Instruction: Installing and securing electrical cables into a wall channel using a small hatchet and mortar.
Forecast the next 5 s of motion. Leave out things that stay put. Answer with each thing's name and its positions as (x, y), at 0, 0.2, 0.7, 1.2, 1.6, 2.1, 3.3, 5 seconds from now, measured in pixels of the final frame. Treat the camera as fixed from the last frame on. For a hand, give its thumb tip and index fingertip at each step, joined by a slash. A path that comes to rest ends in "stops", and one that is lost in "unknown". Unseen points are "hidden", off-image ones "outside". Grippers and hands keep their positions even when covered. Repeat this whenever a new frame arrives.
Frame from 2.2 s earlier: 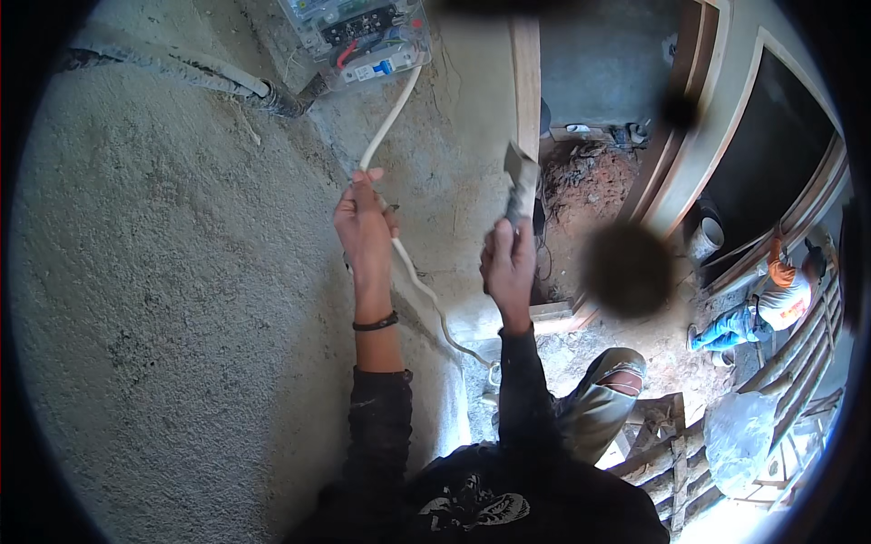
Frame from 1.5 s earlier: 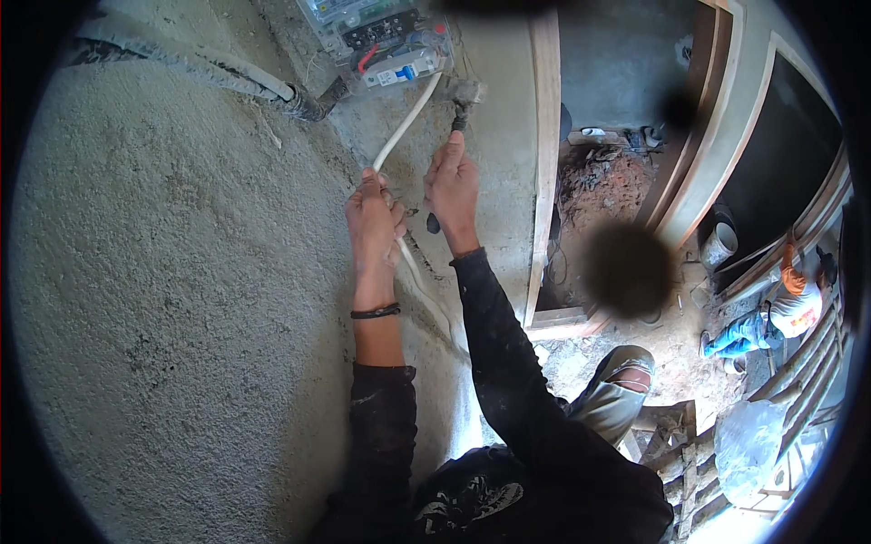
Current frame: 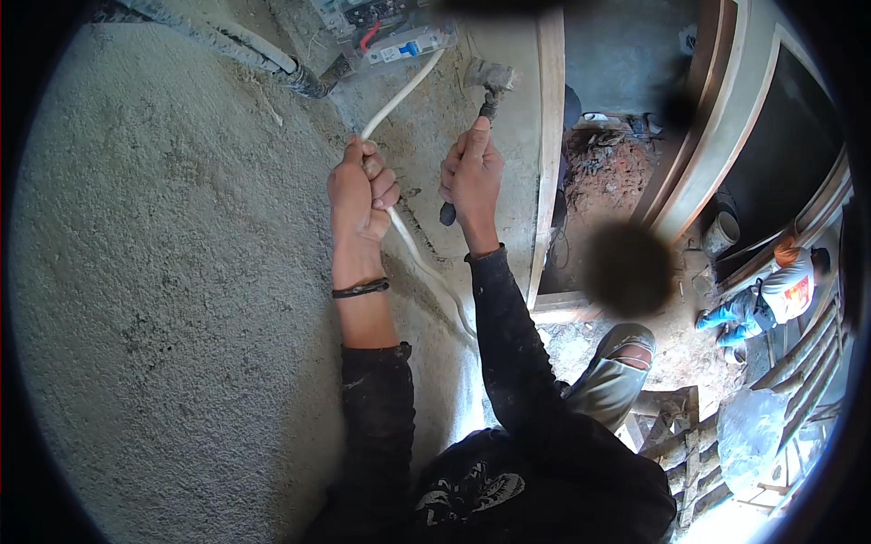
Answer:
white electrical cable: (392, 214) (400, 215) (453, 204) (431, 237) (386, 229) (381, 227) (386, 218) (372, 221)
small hatchet with dark handle: (487, 109) (494, 118) (508, 124) (507, 122) (493, 108) (440, 97) (475, 110) (475, 125)
left hand: (355, 134)/(369, 147) (369, 137)/(384, 150) (429, 168)/(437, 163) (393, 159)/(410, 158) (352, 144)/(366, 149) (347, 140)/(363, 148) (353, 134)/(367, 139) (347, 133)/(359, 141)
right hand: (486, 118)/(464, 151) (490, 127)/(467, 161) (505, 135)/(484, 168) (506, 133)/(485, 170) (489, 114)/(453, 147) (432, 114)/(410, 139) (450, 105)/(430, 126) (458, 117)/(426, 135)

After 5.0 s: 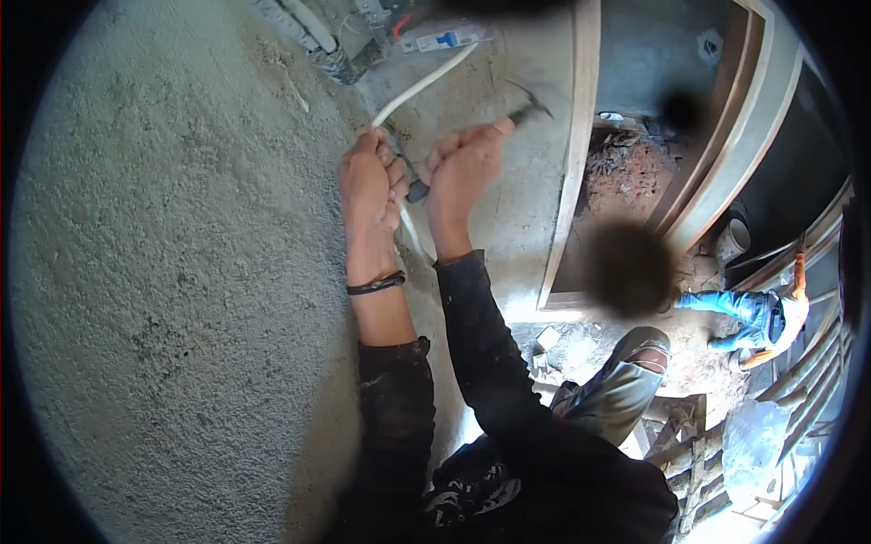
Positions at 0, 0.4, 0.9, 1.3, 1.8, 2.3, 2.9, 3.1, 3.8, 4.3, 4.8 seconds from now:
small hatchet with dark handle: (514, 118) (486, 91) (489, 79) (498, 83) (499, 80) (490, 81) (482, 76) (482, 76) (501, 71) (495, 71) (492, 80)
right hand: (496, 109)/(462, 125) (477, 97)/(449, 126) (472, 85)/(445, 115) (497, 103)/(465, 120) (509, 99)/(472, 121) (506, 98)/(473, 124) (485, 89)/(457, 118) (469, 88)/(440, 126) (505, 82)/(479, 114) (498, 78)/(483, 110) (504, 91)/(473, 121)

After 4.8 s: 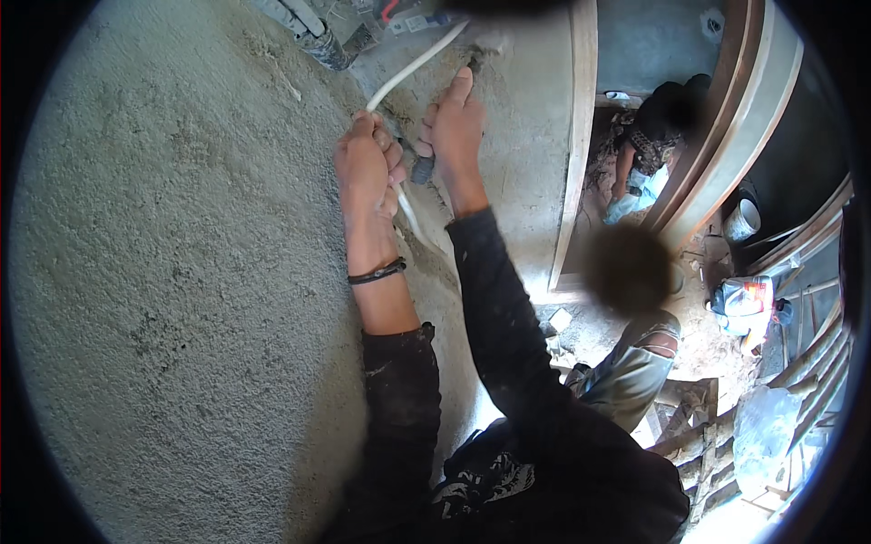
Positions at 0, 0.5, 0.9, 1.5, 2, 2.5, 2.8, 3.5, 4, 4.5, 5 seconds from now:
white electrical cable: (404, 201) (422, 225) (421, 221) (414, 212) (415, 214) (508, 179) (503, 182) (588, 112) (599, 98) (526, 33) (569, 53)
small hatchet with dark handle: (474, 64) (476, 66) (506, 86) (457, 65) (467, 69) (602, 167) (605, 154) (503, 53) (504, 71) (511, 61) (512, 37)
left hand: (367, 108)/(382, 116) (380, 115)/(404, 129) (375, 117)/(397, 126) (372, 112)/(397, 122) (376, 120)/(399, 128) (470, 141)/(484, 138) (465, 123)/(471, 110) (569, 87)/(574, 88) (578, 72)/(583, 76) (589, 65)/(592, 65) (595, 64)/(600, 66)
right hand: (487, 74)/(458, 107) (489, 83)/(455, 111) (494, 86)/(458, 112) (471, 70)/(440, 99) (464, 77)/(444, 112) (591, 182)/(589, 188) (610, 178)/(608, 181) (536, 63)/(569, 41) (526, 67)/(557, 36) (540, 60)/(568, 27) (547, 47)/(574, 20)

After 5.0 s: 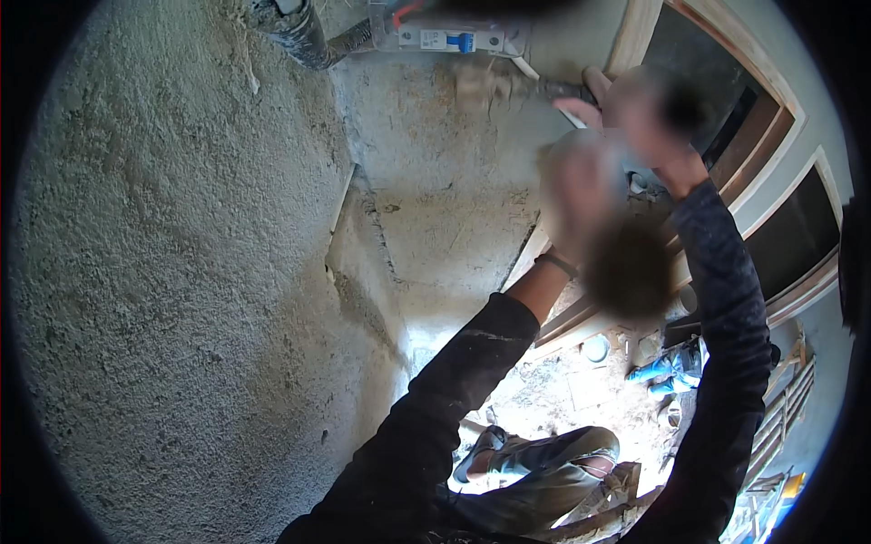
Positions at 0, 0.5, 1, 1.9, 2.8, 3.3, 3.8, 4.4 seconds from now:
white electrical cable: (576, 121) (600, 148) (584, 126) (601, 167) (602, 156) (608, 159) (605, 160) (573, 113)
small hatchet with dark handle: (528, 87) (525, 74) (518, 81) (482, 82) (528, 78) (535, 80) (530, 129) (529, 84)
left hand: (601, 141)/(603, 143) (600, 140)/(603, 140) (596, 147)/(602, 148) (619, 170)/(606, 155) (596, 146)/(598, 145) (601, 141)/(607, 144) stops
right hand: (563, 110)/(604, 91) (559, 101)/(599, 81) (553, 107)/(588, 85) (516, 105)/(554, 92) (549, 112)/(583, 85) (577, 104)/(606, 81) (567, 106)/(591, 70) (575, 121)/(569, 80)

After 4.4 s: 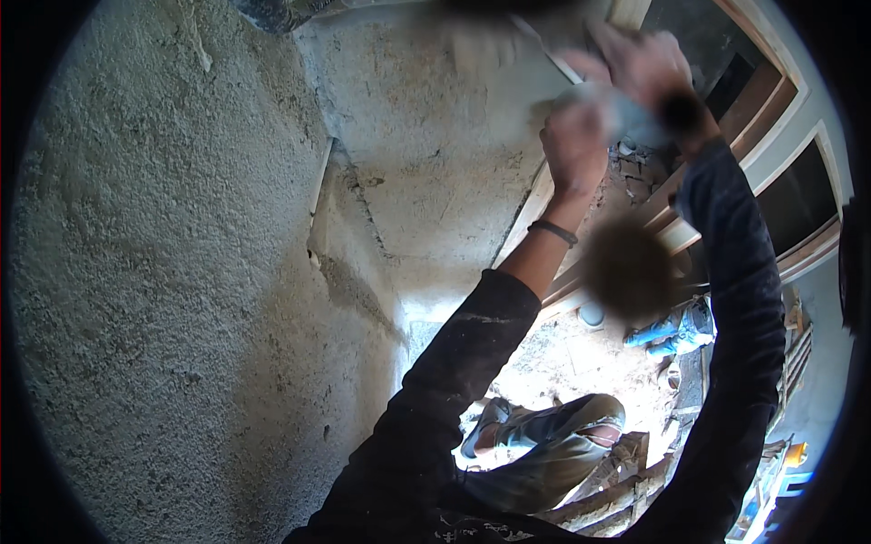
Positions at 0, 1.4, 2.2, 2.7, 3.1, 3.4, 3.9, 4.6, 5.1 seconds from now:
white electrical cable: (569, 73) (576, 75) (608, 124) (597, 98) (588, 82) (606, 103) (500, 136) (502, 207) (502, 207)
small hatchet with dark handle: (524, 41) hidden hidden (379, 51) (365, 34) (367, 39) (649, 282) (489, 393) (488, 400)
left hand: (598, 98)/(602, 107) (606, 105)/(609, 110) (593, 104)/(599, 112) (611, 108)/(609, 105) (602, 100)/(604, 100) (609, 104)/(611, 104) (504, 151)/(502, 138) unknown
right hand: (576, 80)/(569, 36) (590, 70)/(572, 30) (491, 49)/(535, 26) (429, 73)/(459, 41) (418, 55)/(456, 38) (453, 49)/(472, 25) (602, 278)/(581, 297) (470, 394)/(467, 393) (474, 397)/(469, 405)

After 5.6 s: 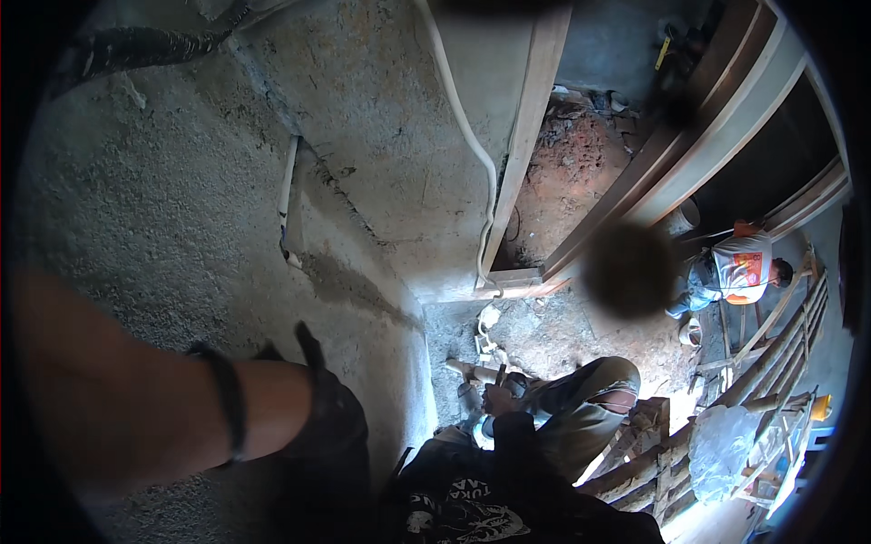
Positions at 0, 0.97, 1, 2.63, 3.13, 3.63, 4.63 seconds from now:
white electrical cable: (490, 169) (316, 159) (316, 156) (406, 205) stops
small hatchet with dark handle: (499, 378) (501, 375) (502, 373) (220, 77) (234, 70) (249, 87) (264, 110)
right hand: (482, 383)/(484, 390) (489, 373)/(490, 383) (492, 371)/(493, 382) (325, 35)/(224, 63) (321, 52)/(230, 65) (329, 102)/(250, 82) (248, 142)/(264, 154)

